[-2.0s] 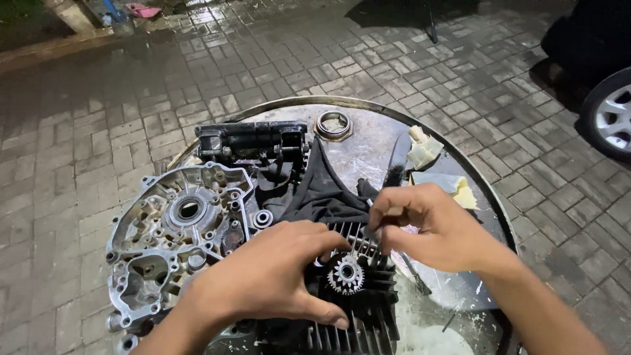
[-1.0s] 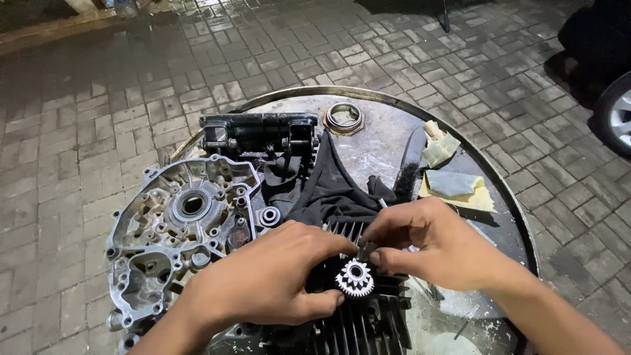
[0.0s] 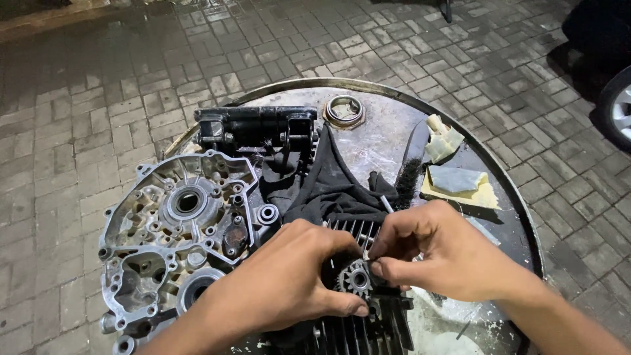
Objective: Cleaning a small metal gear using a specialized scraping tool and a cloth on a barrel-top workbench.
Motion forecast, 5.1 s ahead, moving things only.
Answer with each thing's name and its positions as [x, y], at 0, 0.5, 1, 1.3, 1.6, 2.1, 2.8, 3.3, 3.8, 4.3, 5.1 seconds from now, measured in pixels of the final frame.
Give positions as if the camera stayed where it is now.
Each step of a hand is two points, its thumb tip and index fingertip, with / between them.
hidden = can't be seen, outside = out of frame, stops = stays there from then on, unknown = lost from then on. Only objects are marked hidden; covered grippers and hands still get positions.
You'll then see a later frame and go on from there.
small folded gray sandpaper piece: [374, 270] [369, 268] [375, 270] [374, 272] [383, 282] [380, 275] [377, 278] [375, 276] [387, 269] [375, 274] [373, 272]
left hand: [365, 316]/[359, 258] [364, 316]/[357, 264] [362, 319]/[367, 255] [362, 315]/[370, 258] [359, 313]/[369, 256] [359, 313]/[371, 257] [359, 312]/[372, 261] [359, 312]/[371, 266] [366, 321]/[363, 255] [365, 313]/[368, 253] [359, 312]/[362, 251]
right hand: [368, 269]/[377, 275] [368, 263]/[380, 267] [374, 269]/[379, 272] [374, 272]/[381, 277] [378, 278]/[381, 283] [380, 274]/[383, 278] [387, 274]/[387, 278] [379, 272]/[383, 275] [383, 269]/[391, 265] [373, 276]/[382, 273] [370, 272]/[380, 275]

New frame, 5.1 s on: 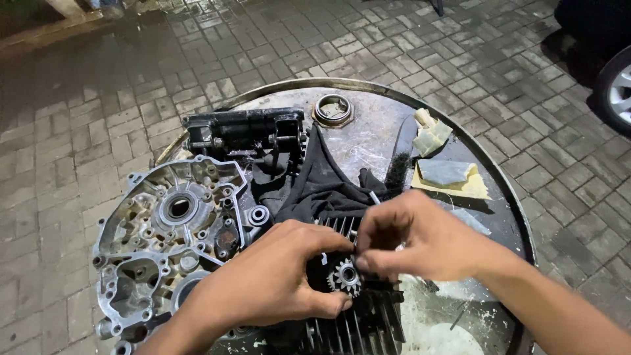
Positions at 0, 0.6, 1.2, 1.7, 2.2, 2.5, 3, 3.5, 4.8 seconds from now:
small folded gray sandpaper piece: [359, 266] [360, 274] [368, 266] [359, 280] [356, 279] [355, 291] [368, 259] [370, 261] [364, 278]
left hand: [347, 306]/[350, 247] [346, 306]/[357, 254] [347, 308]/[359, 251] [354, 309]/[353, 252] [356, 316]/[353, 256] [354, 317]/[352, 255] [362, 320]/[332, 261] [346, 310]/[359, 252] [345, 308]/[329, 267]
right hand: [356, 266]/[366, 269] [356, 278]/[365, 282] [372, 266]/[372, 262] [355, 280]/[361, 283] [354, 277]/[355, 284] [358, 287]/[358, 294] [370, 255]/[375, 260] [369, 258]/[365, 258] [371, 279]/[368, 291]

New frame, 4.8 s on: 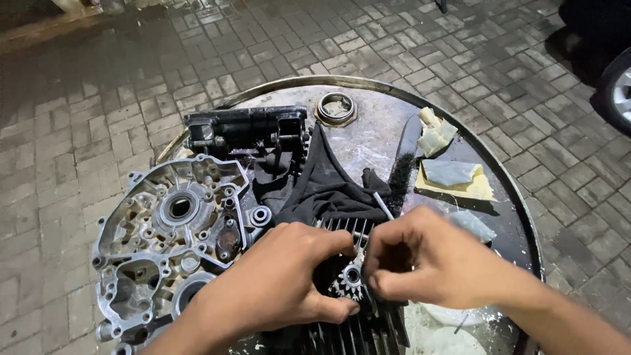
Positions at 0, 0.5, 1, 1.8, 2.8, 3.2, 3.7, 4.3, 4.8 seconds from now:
small folded gray sandpaper piece: [369, 282] [368, 270] [374, 277] [367, 278] [375, 247] [376, 269] [373, 277] [370, 271] [366, 264]
left hand: [349, 312]/[333, 270] [357, 315]/[336, 261] [348, 308]/[348, 273] [356, 307]/[330, 259] [364, 309]/[328, 260] [361, 309]/[331, 260] [363, 311]/[333, 261] [362, 306]/[340, 258] [362, 309]/[339, 256]
right hand: [376, 283]/[373, 295] [379, 264]/[376, 272] [371, 274]/[373, 275] [374, 279]/[378, 284] [371, 254]/[363, 239] [386, 270]/[380, 271] [376, 282]/[384, 276] [376, 270]/[375, 276] [367, 261]/[377, 264]

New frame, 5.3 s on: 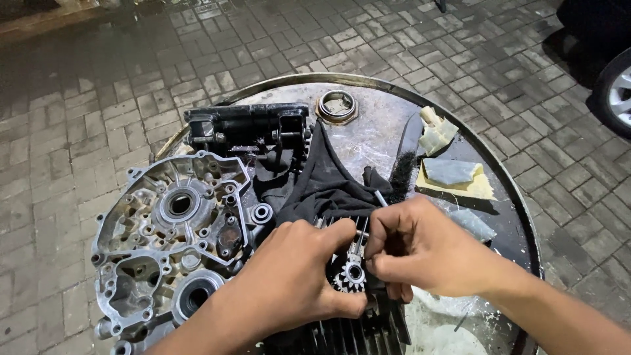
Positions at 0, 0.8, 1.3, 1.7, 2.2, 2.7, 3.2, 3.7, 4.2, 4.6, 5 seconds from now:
small folded gray sandpaper piece: [368, 266] [372, 254] [370, 272] [371, 266] [369, 270] [370, 268] [373, 251] [374, 258] [374, 272] stops
left hand: [358, 305]/[335, 256] [364, 307]/[336, 257] [362, 306]/[339, 256] [354, 306]/[337, 262] [365, 314]/[349, 256] [361, 311]/[346, 263] [358, 314]/[364, 250] [364, 309]/[341, 262] [355, 310]/[358, 257] stops
right hand: [370, 264]/[379, 268] [371, 250]/[376, 256] [367, 266]/[373, 273] [372, 262]/[373, 266] [371, 273]/[373, 279] [372, 267]/[368, 274] [375, 246]/[370, 252] [376, 256]/[377, 262] [375, 270]/[373, 270] [376, 271]/[373, 278] [376, 271]/[379, 279]

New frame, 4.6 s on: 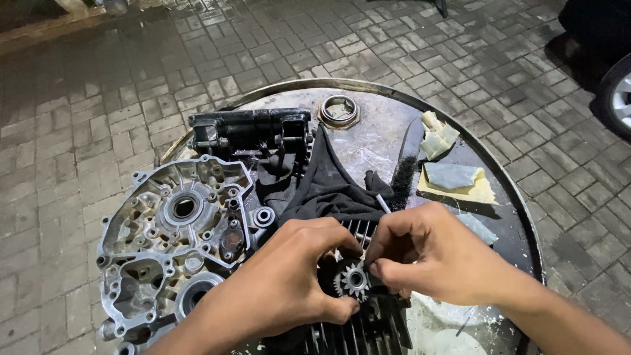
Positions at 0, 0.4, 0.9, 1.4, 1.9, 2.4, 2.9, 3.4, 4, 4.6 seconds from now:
small folded gray sandpaper piece: [372, 274] [371, 278] [378, 245] [372, 269] [374, 289] [375, 264] [376, 280] [374, 279] [388, 252] [376, 287]
left hand: [352, 309]/[358, 257] [349, 308]/[357, 261] [347, 308]/[362, 253] [343, 311]/[359, 260] [343, 314]/[359, 260] [356, 316]/[354, 274] [356, 311]/[363, 267] [355, 314]/[366, 266] [353, 314]/[364, 264] [365, 317]/[367, 264]
right hand: [376, 274]/[372, 281] [376, 274]/[379, 282] [379, 241]/[381, 249] [372, 266]/[378, 270] [382, 287]/[383, 289] [376, 262]/[379, 259] [374, 275]/[383, 278] [376, 276]/[381, 281] [384, 247]/[386, 250] [375, 283]/[383, 288]

